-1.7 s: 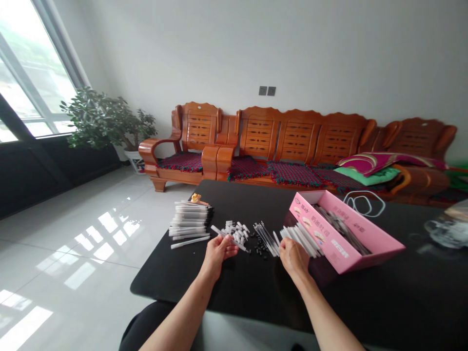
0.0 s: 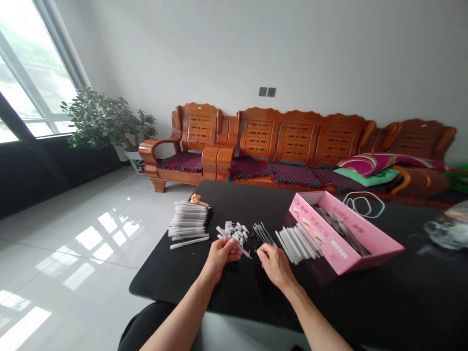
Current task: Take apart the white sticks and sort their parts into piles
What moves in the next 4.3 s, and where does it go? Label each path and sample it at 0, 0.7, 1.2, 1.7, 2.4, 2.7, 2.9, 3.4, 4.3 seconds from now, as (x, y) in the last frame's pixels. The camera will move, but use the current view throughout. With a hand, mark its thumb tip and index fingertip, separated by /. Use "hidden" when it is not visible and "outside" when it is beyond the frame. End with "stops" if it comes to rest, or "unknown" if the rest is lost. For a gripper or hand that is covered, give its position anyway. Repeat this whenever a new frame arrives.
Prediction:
white stick (first pen barrel): (233, 242) (218, 231) (215, 231) (242, 249) (251, 259) (250, 258) (253, 263) (280, 248) (294, 244)
thin ink refill (first): hidden (257, 257) (272, 245) hidden hidden hidden hidden hidden hidden
small white cap (first): hidden hidden hidden hidden hidden hidden (236, 246) (220, 231) (220, 237)
left hand: (237, 238)/(238, 244) (223, 229)/(224, 233) (220, 229)/(221, 231) (245, 245)/(247, 247) (243, 242)/(244, 247) (240, 240)/(240, 247) (241, 241)/(241, 248) (219, 230)/(221, 233) (226, 243)/(225, 238)
right hand: (260, 250)/(261, 260) (265, 259)/(263, 265) (279, 249)/(279, 255) (261, 245)/(256, 253) (252, 255)/(246, 267) (249, 257)/(251, 271) (252, 254)/(244, 267) (276, 245)/(272, 244) (290, 243)/(287, 241)

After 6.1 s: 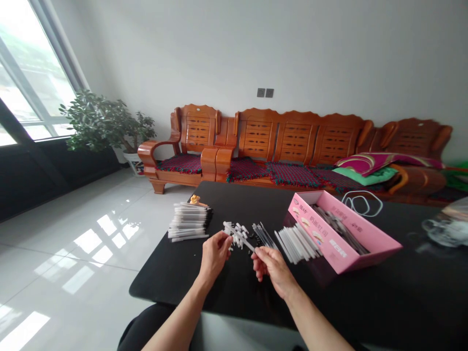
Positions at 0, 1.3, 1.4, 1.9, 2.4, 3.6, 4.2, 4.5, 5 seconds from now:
white stick (second pen barrel): (240, 240) (235, 244) (235, 244) (234, 243) (227, 241) (215, 233) (234, 242) (237, 248) (250, 261)
left hand: (234, 239)/(234, 243) (235, 238)/(237, 243) (236, 238)/(237, 243) (236, 238)/(238, 243) (229, 234)/(231, 239) (213, 228)/(216, 231) (236, 239)/(238, 242) (248, 248)/(250, 250) (240, 241)/(246, 243)
right hand: (257, 248)/(254, 259) (254, 254)/(252, 261) (254, 252)/(252, 261) (255, 250)/(250, 263) (266, 249)/(266, 256) (272, 247)/(273, 253) (271, 245)/(272, 251) (252, 257)/(246, 258) (252, 255)/(241, 266)

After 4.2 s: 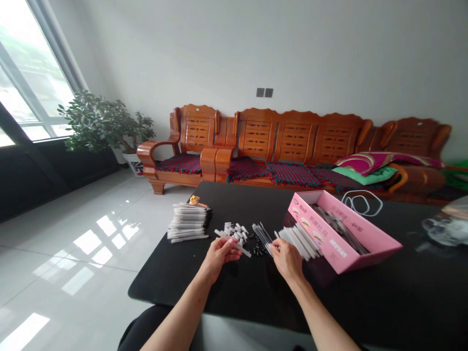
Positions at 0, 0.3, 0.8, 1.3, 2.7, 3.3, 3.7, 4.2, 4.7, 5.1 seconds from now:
white stick (second pen barrel): (233, 243) (236, 249) (249, 262) (248, 258) (248, 257) (252, 258) (307, 235) (305, 238) hidden hidden
small white cap (second): hidden hidden hidden hidden (238, 241) (217, 232) (222, 235) (223, 236) hidden hidden
left hand: (235, 239)/(238, 243) (247, 249)/(249, 251) (239, 242)/(245, 243) (238, 240)/(242, 245) (238, 238)/(241, 243) (217, 227)/(219, 229) (223, 236)/(222, 239) (225, 238)/(224, 235) (203, 231)/(206, 227) (192, 233)/(194, 230)
right hand: (271, 245)/(271, 251) (252, 258)/(245, 259) (251, 255)/(240, 266) (248, 255)/(244, 266) (245, 255)/(245, 264) (254, 257)/(249, 262) (305, 235)/(301, 232) (303, 237)/(305, 239) (293, 236)/(292, 238) (292, 236)/(290, 238)

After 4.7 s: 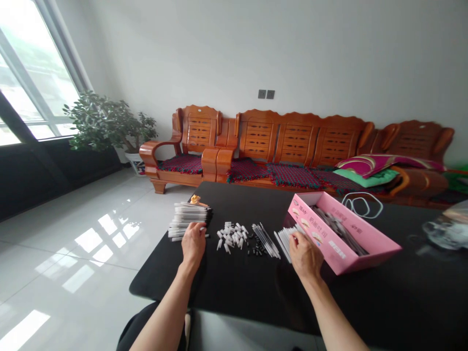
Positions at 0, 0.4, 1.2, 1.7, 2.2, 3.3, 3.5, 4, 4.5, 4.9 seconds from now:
white stick (third pen barrel): (187, 237) (188, 236) (234, 243) (231, 239) (232, 239) (232, 239) (222, 235) (228, 239) (230, 240) (212, 231)
left hand: (204, 230)/(207, 226) (193, 232)/(194, 229) (238, 245)/(246, 244) (231, 232)/(234, 236) (232, 233)/(234, 238) (231, 233)/(233, 238) (225, 230)/(227, 235) (229, 233)/(229, 238) (230, 233)/(231, 239) (213, 226)/(215, 229)
right hand: (293, 236)/(292, 238) (291, 236)/(289, 238) (254, 245)/(250, 258) (253, 247)/(248, 260) (252, 249)/(250, 259) (251, 251)/(250, 259) (259, 250)/(260, 256) (261, 248)/(260, 248) (252, 252)/(251, 262) (282, 245)/(279, 253)

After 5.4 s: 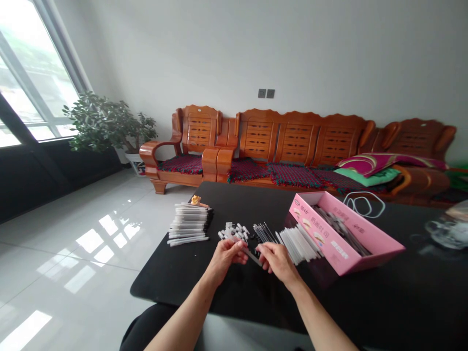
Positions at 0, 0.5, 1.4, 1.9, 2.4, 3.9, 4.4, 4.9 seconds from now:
white stick (third pen barrel): (243, 250) (251, 259) (290, 245) (305, 240) hidden hidden hidden hidden
white stick (fourth pen barrel): (189, 241) (189, 241) (189, 241) (189, 241) (189, 241) (191, 252) (235, 245) (234, 240)
small white cap (third): hidden (241, 242) (223, 233) (229, 240) hidden hidden hidden hidden
left hand: (242, 242)/(246, 247) (238, 239)/(244, 238) (225, 233)/(226, 232) (233, 243)/(231, 238) (229, 244)/(227, 239) (205, 241)/(205, 243) (244, 249)/(250, 248) (234, 235)/(237, 239)
right hand: (261, 245)/(257, 254) (252, 256)/(246, 263) (287, 240)/(283, 238) (307, 240)/(302, 236) (300, 240)/(296, 233) (280, 240)/(276, 237) (256, 246)/(252, 261) (253, 248)/(249, 263)

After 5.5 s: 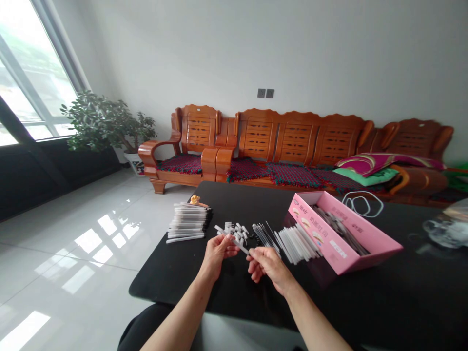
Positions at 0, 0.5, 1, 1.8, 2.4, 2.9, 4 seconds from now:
right hand: (250, 250)/(249, 261) (251, 251)/(249, 260) (250, 251)/(249, 259) (251, 250)/(248, 262) (270, 246)/(269, 250) (255, 247)/(251, 258) (279, 243)/(277, 248)

